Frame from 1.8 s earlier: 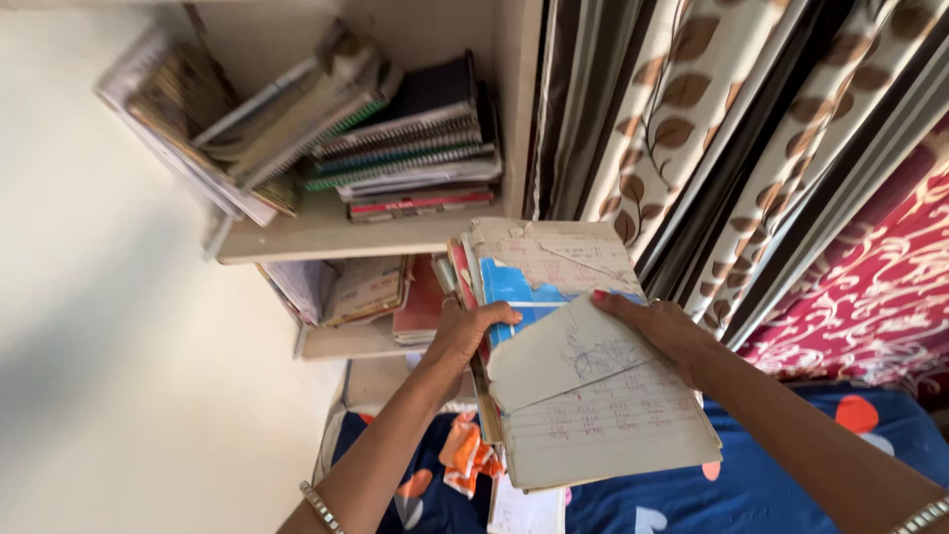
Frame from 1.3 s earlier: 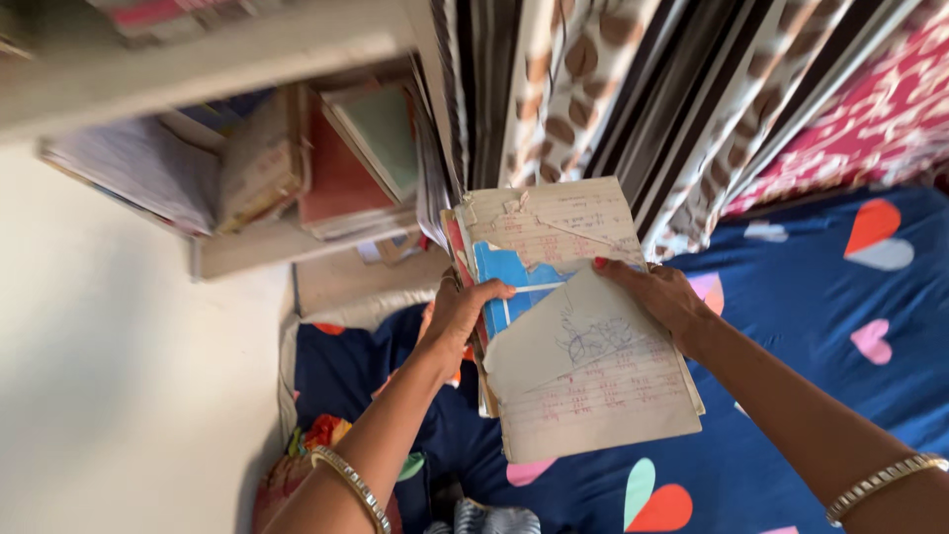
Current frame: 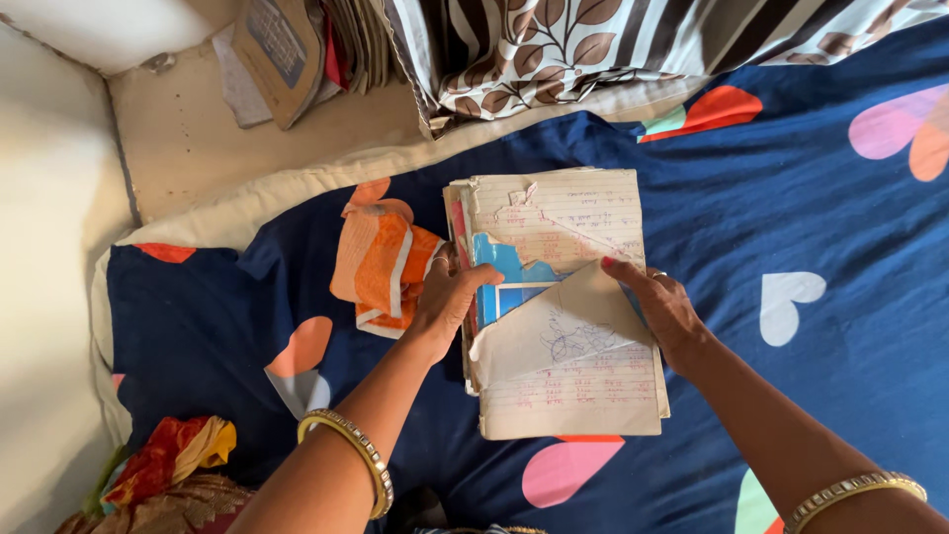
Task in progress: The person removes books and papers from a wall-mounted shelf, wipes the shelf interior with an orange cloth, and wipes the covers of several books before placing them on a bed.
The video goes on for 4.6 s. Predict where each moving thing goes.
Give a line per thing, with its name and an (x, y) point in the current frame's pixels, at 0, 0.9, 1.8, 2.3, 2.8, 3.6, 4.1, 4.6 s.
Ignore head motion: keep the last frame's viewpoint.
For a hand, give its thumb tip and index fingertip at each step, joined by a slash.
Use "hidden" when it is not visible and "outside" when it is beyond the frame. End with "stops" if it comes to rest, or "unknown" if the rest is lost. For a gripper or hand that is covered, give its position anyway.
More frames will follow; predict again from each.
orange striped cloth: (383, 267) (396, 250) hidden hidden hidden hidden hidden hidden
stack of worn notebooks: (546, 304) (532, 290) hidden hidden hidden hidden hidden hidden
left hand: (495, 277)/(477, 259) (418, 314)/(398, 268) unknown
right hand: (610, 267)/(605, 280) (553, 286)/(563, 262) unknown

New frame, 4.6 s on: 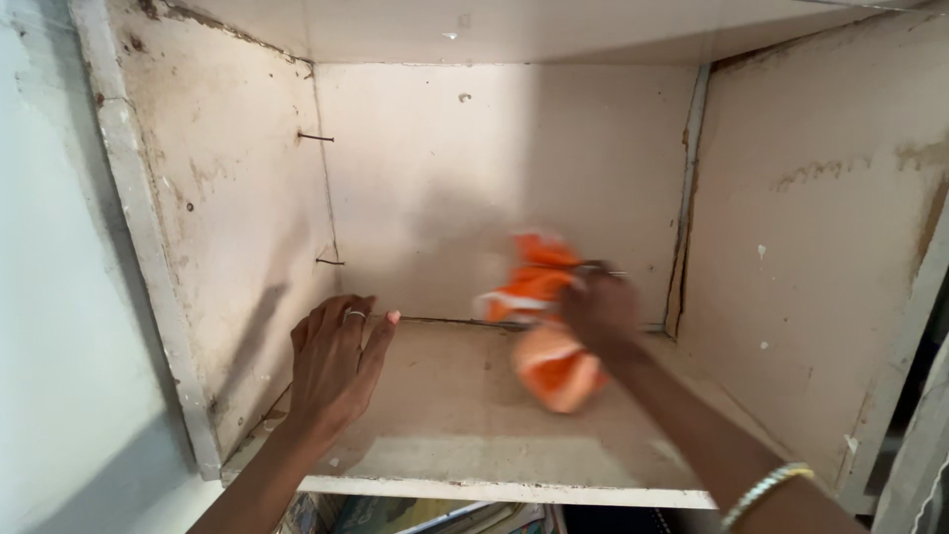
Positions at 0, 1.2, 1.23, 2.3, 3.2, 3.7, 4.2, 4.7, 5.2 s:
orange striped cloth: (546, 319) (454, 363) (451, 363) (520, 365) (641, 410) (770, 353) (749, 353) (557, 343) (485, 423)
left hand: (389, 322)/(371, 308) (324, 357)/(328, 328) (323, 359)/(327, 330) (387, 324)/(374, 308) (425, 345)/(416, 324) (391, 297)/(370, 297) (389, 347)/(382, 317) (409, 338)/(365, 312) (376, 349)/(361, 305)
right hand: (570, 282)/(576, 281) (431, 334)/(451, 311) (422, 337)/(437, 313) (521, 349)/(492, 327) (583, 366)/(595, 333) (722, 265)/(708, 227) (692, 320)/(723, 286) (501, 334)/(524, 302) (391, 398)/(357, 387)

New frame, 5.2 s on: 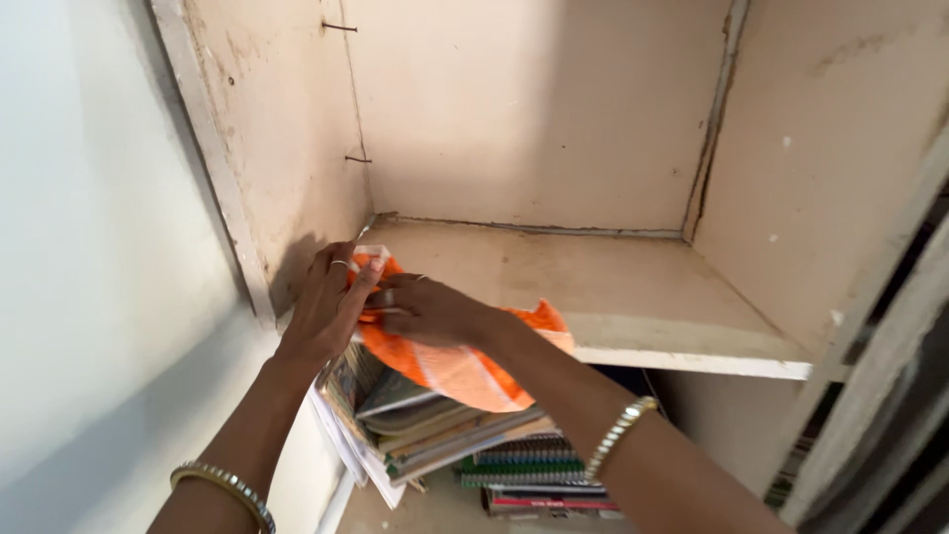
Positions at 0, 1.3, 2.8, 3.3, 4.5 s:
orange striped cloth: (452, 344) outside outside stops
left hand: (369, 281)/(357, 243) outside outside outside outside
right hand: (382, 321)/(355, 312) outside outside outside outside

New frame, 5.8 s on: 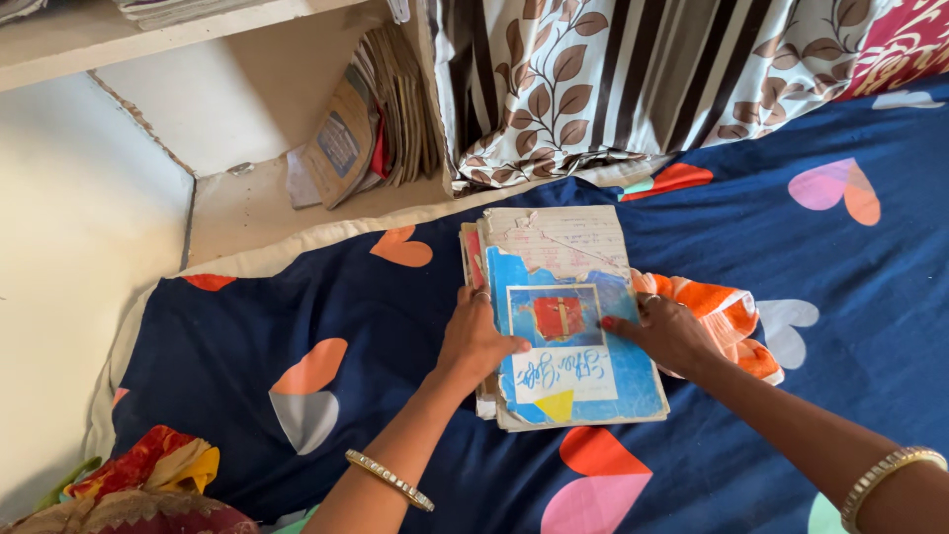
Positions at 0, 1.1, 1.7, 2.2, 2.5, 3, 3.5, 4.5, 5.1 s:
orange striped cloth: (715, 323) (715, 323) (715, 323) (715, 323) (715, 323) (698, 344) (537, 277) (576, 344) (622, 322)
notebook with torn blue cover: (568, 316) (586, 290) (521, 170) (554, 294) (573, 314) (575, 310) (575, 319) (566, 292) (564, 310)
left hand: (528, 349)/(487, 289) (546, 299)/(508, 264) (413, 197)/(471, 207) (486, 304)/(461, 254) (513, 333)/(494, 307) (524, 271)/(510, 279) (492, 274)/(496, 280) (512, 261)/(501, 268) (544, 238)/(534, 234)
right hand: (610, 323)/(641, 320) (627, 310)/(636, 275) (633, 175)/(631, 160) (609, 255)/(597, 234) (621, 289)/(611, 260) (690, 359)/(693, 315) (557, 303)/(577, 227) (559, 406)/(547, 363) (610, 356)/(592, 328)

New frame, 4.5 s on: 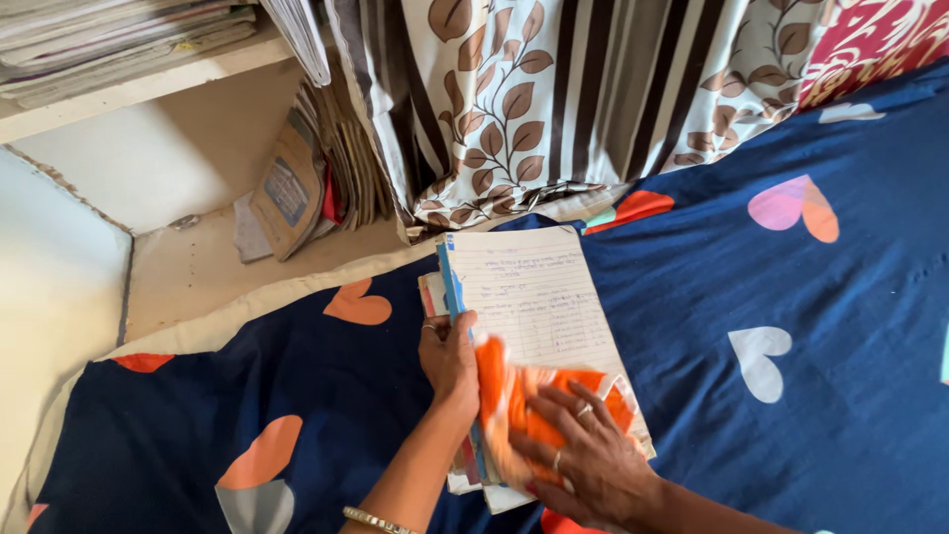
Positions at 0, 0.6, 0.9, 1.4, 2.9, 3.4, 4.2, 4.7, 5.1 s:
orange striped cloth: (546, 415) (600, 390) (700, 334) hidden outside (418, 371) (444, 323) (519, 284) (546, 298)
notebook with torn blue cover: (534, 341) (533, 368) (566, 359) (544, 308) (423, 355) (507, 345) (495, 355) (486, 363) (479, 358)
left hand: (470, 313)/(460, 320) (501, 290)/(492, 281) (523, 263)/(521, 258) (558, 231)/(556, 204) (394, 309)/(426, 295) (399, 363)/(402, 342) (383, 354)/(404, 348) (371, 350)/(394, 347) (371, 340)/(394, 336)
right hand: (535, 484)/(517, 434) (587, 420)/(563, 390) (680, 290)/(675, 246) (550, 241)/(539, 89) (426, 389)/(442, 314) (384, 419)/(376, 354) (451, 354)/(442, 307) (490, 304)/(473, 266) (537, 313)/(531, 292)

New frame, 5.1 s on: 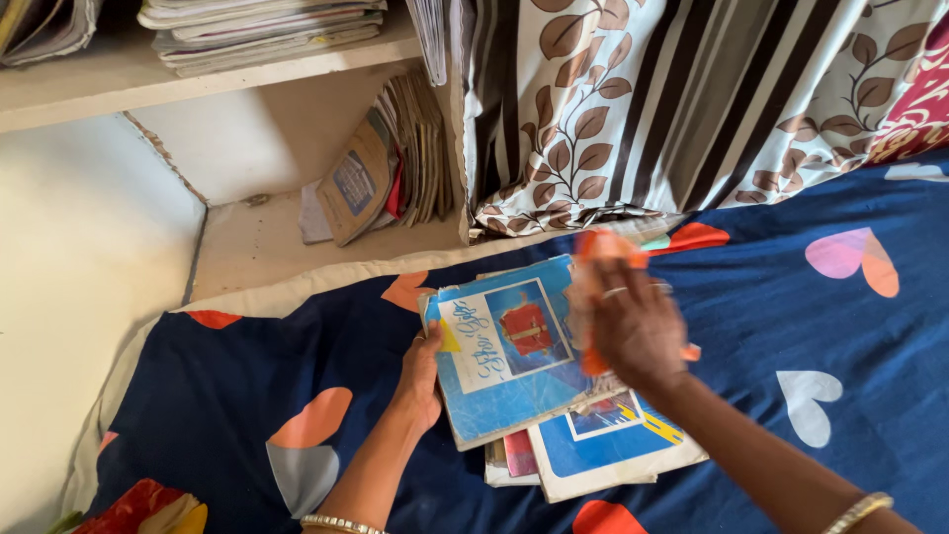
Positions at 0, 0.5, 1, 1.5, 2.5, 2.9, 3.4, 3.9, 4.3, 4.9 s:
orange striped cloth: (615, 297) (613, 324) (768, 445) (743, 409) (743, 409) (743, 409) (743, 409) (743, 409) (750, 419) (624, 380)
notebook with torn blue cover: (534, 349) (542, 349) (559, 345) (565, 329) (340, 393) (357, 405) stops
blue and white picture-cover notebook: (611, 438) (611, 438) (611, 438) (611, 438) (611, 438) (611, 438) (611, 438) (587, 378) (578, 367) (581, 367)
left hand: (437, 319)/(454, 320) (444, 325)/(457, 328) (473, 347)/(458, 321) (448, 319)/(442, 296) (306, 359)/(341, 359) (315, 378)/(292, 381) (355, 372)/(316, 344) (529, 355)/(518, 361) (518, 355)/(509, 355) (495, 320)/(502, 337)
right hand: (597, 313)/(592, 293) (578, 363)/(549, 320) (721, 378)/(719, 356) (659, 280)/(644, 265) (337, 522)/(311, 469) (390, 378)/(423, 342) (531, 318)/(546, 287) (634, 353)/(651, 327) (701, 385)/(723, 329) (589, 441)/(564, 385)

